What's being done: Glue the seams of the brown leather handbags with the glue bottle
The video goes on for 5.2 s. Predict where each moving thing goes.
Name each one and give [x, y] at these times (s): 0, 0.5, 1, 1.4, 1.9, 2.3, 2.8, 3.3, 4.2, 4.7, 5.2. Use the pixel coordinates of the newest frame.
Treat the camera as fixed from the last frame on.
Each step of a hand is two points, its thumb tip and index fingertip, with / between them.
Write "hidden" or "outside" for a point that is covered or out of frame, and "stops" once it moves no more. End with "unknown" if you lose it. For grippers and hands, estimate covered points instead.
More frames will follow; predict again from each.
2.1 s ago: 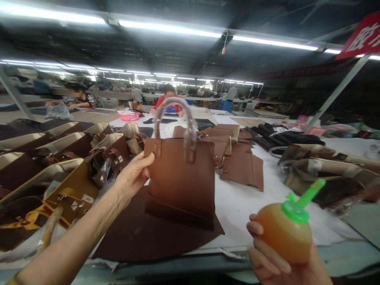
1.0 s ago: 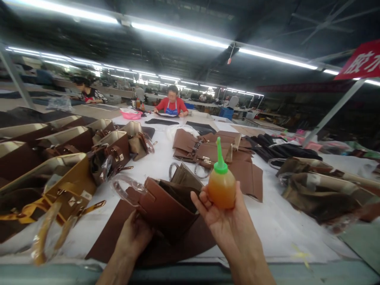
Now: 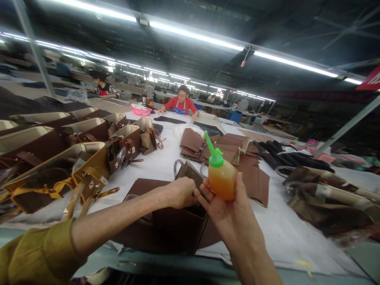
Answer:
brown leather handbag: [178, 215] [176, 211] [179, 214] [179, 213] [176, 209] [188, 199] [170, 219] [166, 226] [165, 228] stops
amber glue bottle with green nozzle: [222, 177] [229, 185] [228, 186] [229, 186] [231, 186] [262, 206] [276, 234] [261, 222] [260, 227] [264, 223] [264, 223]
left hand: [196, 203]/[191, 206] [135, 173]/[138, 171] [179, 182]/[179, 166] [184, 185]/[177, 177] [179, 183]/[181, 179] [197, 163]/[198, 164] [192, 189]/[195, 190] [190, 193]/[193, 195] [191, 195]/[195, 198] stops
right hand: [239, 172]/[217, 173] [241, 178]/[225, 177] [240, 178]/[223, 177] [240, 177]/[224, 178] [240, 177]/[226, 177] [275, 197]/[250, 200] [281, 236]/[276, 227] [263, 224]/[269, 210] [263, 231]/[269, 214] [265, 228]/[274, 211] [265, 230]/[275, 212]

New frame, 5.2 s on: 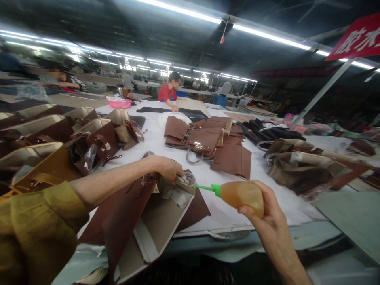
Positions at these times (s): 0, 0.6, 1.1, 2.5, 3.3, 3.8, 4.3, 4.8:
brown leather handbag: [146, 223] [148, 222] [148, 205] [148, 208] [148, 211] [142, 207] [142, 223] [143, 231]
amber glue bottle with green nozzle: [240, 197] [236, 200] [232, 192] [218, 205] [213, 222] [216, 207] [212, 205] [211, 206]
left hand: [172, 185]/[179, 185] [172, 181]/[176, 182] [163, 173]/[165, 169] [165, 179]/[166, 177] [162, 182]/[166, 181] [151, 182]/[160, 175] [159, 189]/[164, 187] [159, 192]/[163, 190]
right hand: [241, 203]/[250, 185] [237, 205]/[245, 188] [235, 194]/[239, 180] [219, 210]/[225, 195] [215, 221]/[217, 210] [219, 206]/[219, 201] [213, 202]/[217, 198] [212, 204]/[215, 199]

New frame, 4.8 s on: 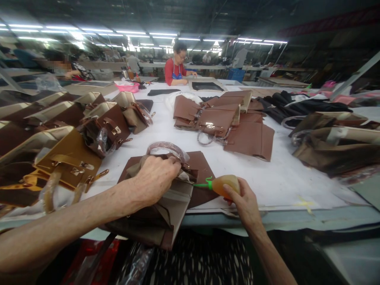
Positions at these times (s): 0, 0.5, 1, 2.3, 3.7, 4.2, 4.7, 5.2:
brown leather handbag: [154, 207] [154, 211] [153, 217] [153, 224] stops
amber glue bottle with green nozzle: [225, 187] [224, 186] [223, 195] [223, 198] [223, 234] [228, 254] [226, 254] [225, 259]
left hand: [168, 172]/[173, 171] [166, 179]/[173, 175] [166, 182]/[172, 179] [164, 189]/[170, 186] [164, 193]/[170, 191] stops
right hand: [227, 184]/[229, 180] [225, 184]/[228, 181] [225, 190]/[225, 190] [224, 193]/[226, 192] [224, 227]/[223, 221] [228, 244]/[226, 237] [228, 245]/[222, 248] [228, 248]/[220, 251]

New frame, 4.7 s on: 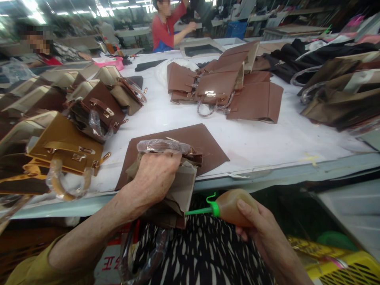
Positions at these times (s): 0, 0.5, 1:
amber glue bottle with green nozzle: [236, 207] [235, 211] [244, 222]
right hand: [238, 200]/[231, 204] [237, 203]/[229, 206] [244, 216]/[245, 203]

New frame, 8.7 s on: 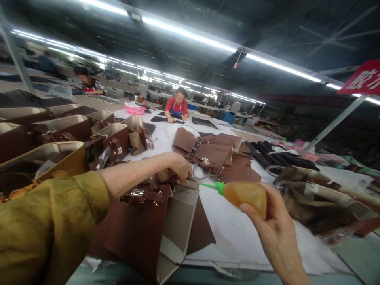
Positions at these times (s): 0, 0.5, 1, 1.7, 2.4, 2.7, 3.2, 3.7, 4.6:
brown leather handbag: [151, 226] [150, 226] [151, 229] [152, 235] [153, 238] [154, 235] [154, 232] [155, 233] [158, 217]
amber glue bottle with green nozzle: [244, 197] [241, 205] [238, 207] [243, 210] [245, 214] [246, 218] [244, 229] [240, 258] [242, 268]
left hand: [182, 186]/[186, 186] [181, 187]/[185, 187] [183, 189]/[186, 187] [186, 194]/[186, 191] [187, 198]/[187, 191] [188, 199]/[188, 193] [188, 201]/[188, 195] [188, 202]/[189, 196] [186, 190]/[187, 181]
right hand: [244, 202]/[255, 186] [239, 210]/[251, 192] [237, 212]/[248, 195] [245, 211]/[250, 201] [247, 215]/[251, 205] [248, 219]/[253, 208] [244, 230]/[249, 217] [241, 259]/[246, 242] [248, 260]/[240, 252]

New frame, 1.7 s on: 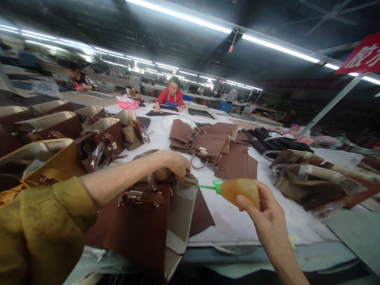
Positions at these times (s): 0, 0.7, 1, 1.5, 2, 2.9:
brown leather handbag: [151, 223] [152, 226] [153, 224] [154, 221] [154, 221] [156, 206]
amber glue bottle with green nozzle: [239, 193] [241, 197] [242, 201] [240, 211] [237, 237] [239, 246]
left hand: [183, 183]/[183, 180] [184, 186]/[185, 180] [185, 188]/[186, 182] [185, 190]/[186, 183] [185, 190]/[187, 185] [182, 179]/[184, 170]
right hand: [240, 194]/[245, 185] [242, 198]/[247, 189] [243, 201]/[249, 191] [240, 212]/[245, 200] [238, 238]/[242, 223] [244, 238]/[237, 232]

